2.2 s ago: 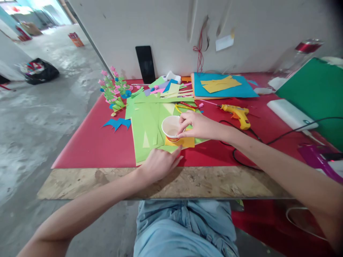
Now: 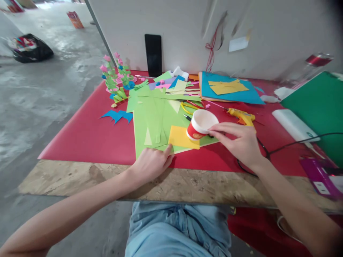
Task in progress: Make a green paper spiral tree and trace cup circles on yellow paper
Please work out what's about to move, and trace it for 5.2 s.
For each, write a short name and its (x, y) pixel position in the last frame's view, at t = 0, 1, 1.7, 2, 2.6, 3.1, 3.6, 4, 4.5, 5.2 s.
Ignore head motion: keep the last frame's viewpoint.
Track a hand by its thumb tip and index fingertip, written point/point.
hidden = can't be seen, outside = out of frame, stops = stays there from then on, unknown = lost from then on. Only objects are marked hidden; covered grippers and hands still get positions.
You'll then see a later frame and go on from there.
red and white paper cup: (202, 125) (189, 129) (191, 122) (190, 113) (186, 127) (189, 128) (189, 127) (169, 127) (139, 121) (137, 117)
left hand: (172, 155)/(170, 147) (170, 159)/(173, 158) (177, 139)/(175, 118) (181, 120)/(179, 100) (180, 132)/(190, 117) (181, 135)/(197, 117) (183, 136)/(195, 116) (164, 141)/(160, 110) (142, 134)/(137, 112) (135, 129)/(127, 108)
right hand: (213, 133)/(210, 132) (200, 139)/(195, 135) (209, 130)/(201, 124) (205, 131)/(199, 125) (206, 149)/(198, 146) (206, 149)/(199, 147) (206, 149)/(199, 147) (187, 142)/(186, 125) (125, 94)/(126, 98) (119, 97)/(122, 96)

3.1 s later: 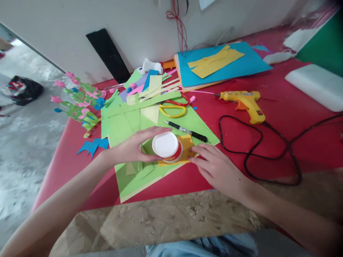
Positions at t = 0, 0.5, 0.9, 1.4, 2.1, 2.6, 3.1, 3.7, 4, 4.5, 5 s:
red and white paper cup: (167, 147) (164, 149) (131, 165) (105, 157) (92, 160) (113, 141) (137, 128) (138, 128) (139, 128) stops
green paper spiral on a stick: (91, 124) (91, 124) (91, 124) (91, 124) (88, 125) (94, 90) (132, 110) (132, 107) (130, 107) (131, 106) (132, 106)
left hand: (161, 158)/(172, 131) (160, 161)/(168, 132) (131, 185)/(112, 145) (112, 172)/(99, 146) (94, 177)/(81, 150) (122, 151)/(107, 128) (144, 136)/(133, 115) (146, 138)/(134, 116) stops
right hand: (199, 163)/(190, 160) (200, 162)/(191, 161) (166, 170)/(161, 146) (87, 124)/(92, 125) (87, 126)/(92, 122) (91, 98)/(105, 97) (135, 120)/(140, 116) (133, 115)/(139, 113) (132, 114)/(136, 111) (132, 114)/(139, 111) (133, 113)/(139, 110)

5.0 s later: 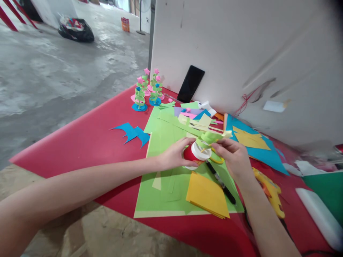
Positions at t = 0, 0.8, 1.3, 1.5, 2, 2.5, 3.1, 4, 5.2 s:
red and white paper cup: (197, 153) (197, 153) (197, 153) (196, 153) (196, 151) (201, 141) (204, 148) (209, 183) (221, 192)
green paper spiral on a stick: (211, 138) (211, 140) (211, 139) (211, 140) (244, 133) (251, 130) (228, 137) (177, 133) (176, 132)
left hand: (198, 167)/(199, 142) (199, 167)/(199, 139) (199, 168)/(202, 137) (199, 168)/(202, 135) (201, 162)/(197, 139) (199, 158)/(196, 135) (200, 167)/(201, 138) (203, 196)/(214, 165) (215, 204)/(231, 189)
right hand: (212, 145)/(211, 143) (212, 148)/(211, 145) (210, 148)/(210, 145) (211, 149)/(211, 146) (236, 141)/(237, 141) (249, 138)/(250, 143) (228, 147)/(229, 145) (181, 138)/(183, 137) (237, 187)/(227, 179)

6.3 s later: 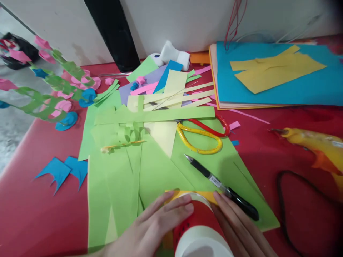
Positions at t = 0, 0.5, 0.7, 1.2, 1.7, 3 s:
red and white paper cup: (198, 230) (202, 246) (203, 252) outside outside outside
black pen: (222, 187) (222, 187) (222, 187) (222, 187) hidden outside

